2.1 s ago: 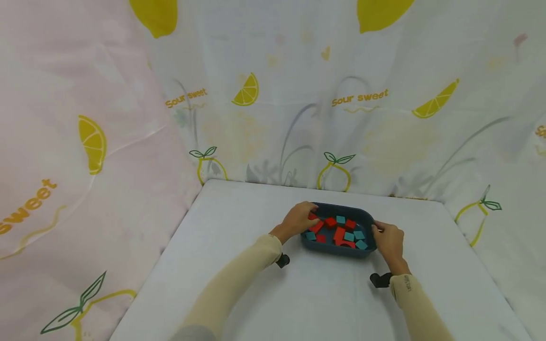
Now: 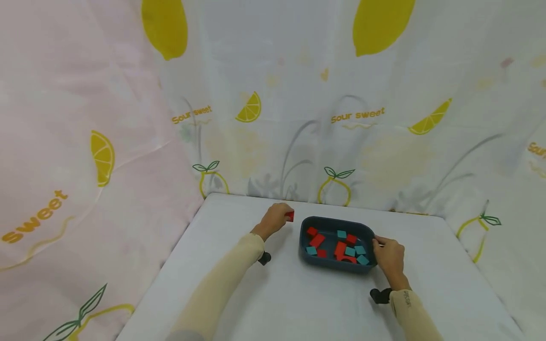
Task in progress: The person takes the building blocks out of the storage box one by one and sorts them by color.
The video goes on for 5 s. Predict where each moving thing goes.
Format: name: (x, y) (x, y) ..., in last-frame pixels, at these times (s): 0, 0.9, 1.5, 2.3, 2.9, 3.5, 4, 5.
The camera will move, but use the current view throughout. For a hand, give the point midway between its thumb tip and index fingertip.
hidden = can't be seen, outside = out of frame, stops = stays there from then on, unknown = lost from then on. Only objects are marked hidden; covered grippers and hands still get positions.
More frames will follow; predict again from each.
red cube block: (289, 216) (277, 229) stops
red cube block: (311, 231) (311, 231) (311, 231) (311, 231) hidden hidden (320, 221) (269, 212)
left hand: (286, 215) (273, 229) (276, 227) (310, 229) (312, 238) (310, 237) (316, 222) (265, 212)

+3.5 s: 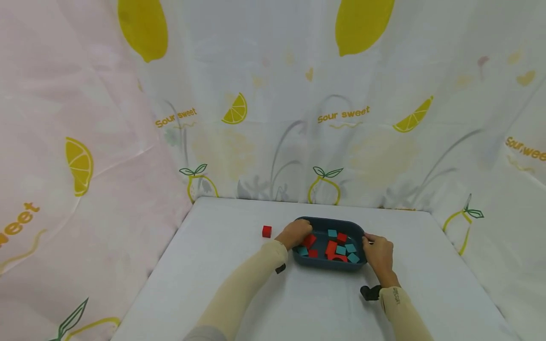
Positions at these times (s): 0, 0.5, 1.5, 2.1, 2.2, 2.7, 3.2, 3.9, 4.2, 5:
red cube block: hidden (310, 221) (259, 214) (247, 223) (248, 223) (252, 228) (257, 229) stops
left hand: (301, 238) (306, 223) (255, 214) (242, 223) (243, 224) (248, 227) (253, 228) (256, 223) (272, 216) (311, 237)

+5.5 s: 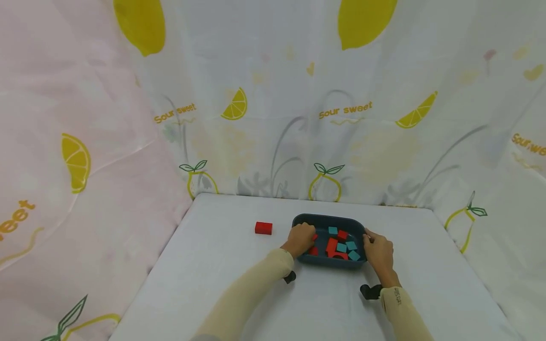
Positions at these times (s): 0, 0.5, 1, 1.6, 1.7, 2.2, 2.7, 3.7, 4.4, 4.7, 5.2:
long red rectangular block: (313, 238) (313, 231) (307, 214) (271, 208) (265, 208) (249, 217) (249, 223) (252, 229) stops
left hand: (308, 242) (309, 237) (304, 219) (269, 209) (263, 209) (248, 218) (248, 224) (243, 227) (263, 205) (296, 217) (317, 249)

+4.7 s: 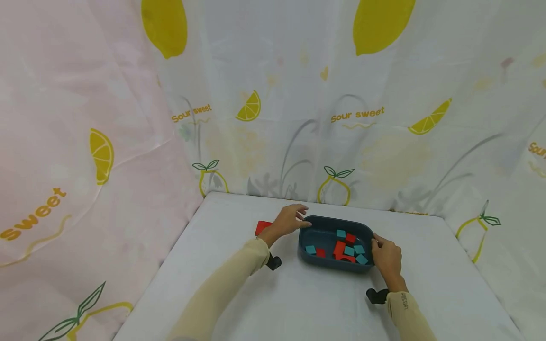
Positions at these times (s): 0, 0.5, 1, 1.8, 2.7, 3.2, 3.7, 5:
small red block: (321, 253) hidden hidden (325, 248) (294, 218) (268, 215) (253, 221) (254, 225)
left hand: (305, 218) (325, 251) (322, 256) (321, 254) (294, 220) (265, 217) (251, 222) (252, 224)

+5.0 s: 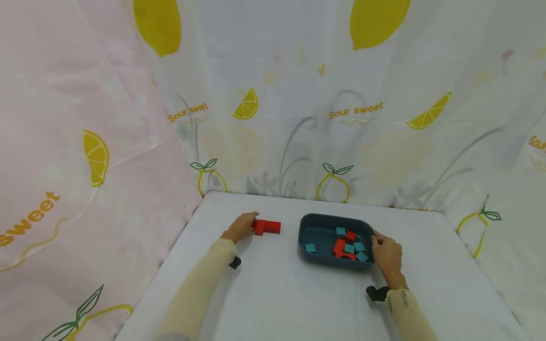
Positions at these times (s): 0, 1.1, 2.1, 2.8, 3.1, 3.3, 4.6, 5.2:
red oblong block: (340, 245) (340, 245) (340, 245) (340, 248) (339, 248) (340, 248) (325, 237) (295, 225)
left hand: (252, 223) (299, 219) (335, 250) (333, 250) (335, 250) (338, 251) (323, 239) (291, 225)

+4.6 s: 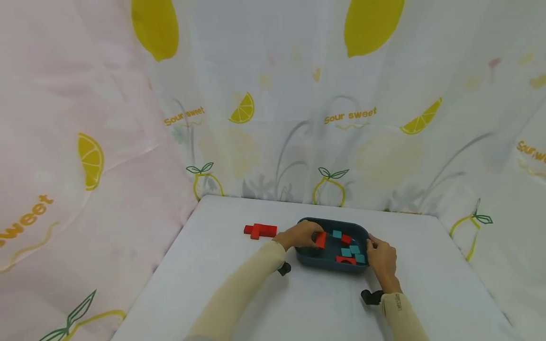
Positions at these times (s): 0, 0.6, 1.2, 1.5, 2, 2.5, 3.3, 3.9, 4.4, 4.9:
red oblong block: (321, 240) (291, 228) (254, 224) (242, 224) stops
left hand: (318, 242) (287, 228) (250, 224) (238, 226) (235, 229) (236, 229) (243, 224) (285, 215) (325, 235) (339, 259)

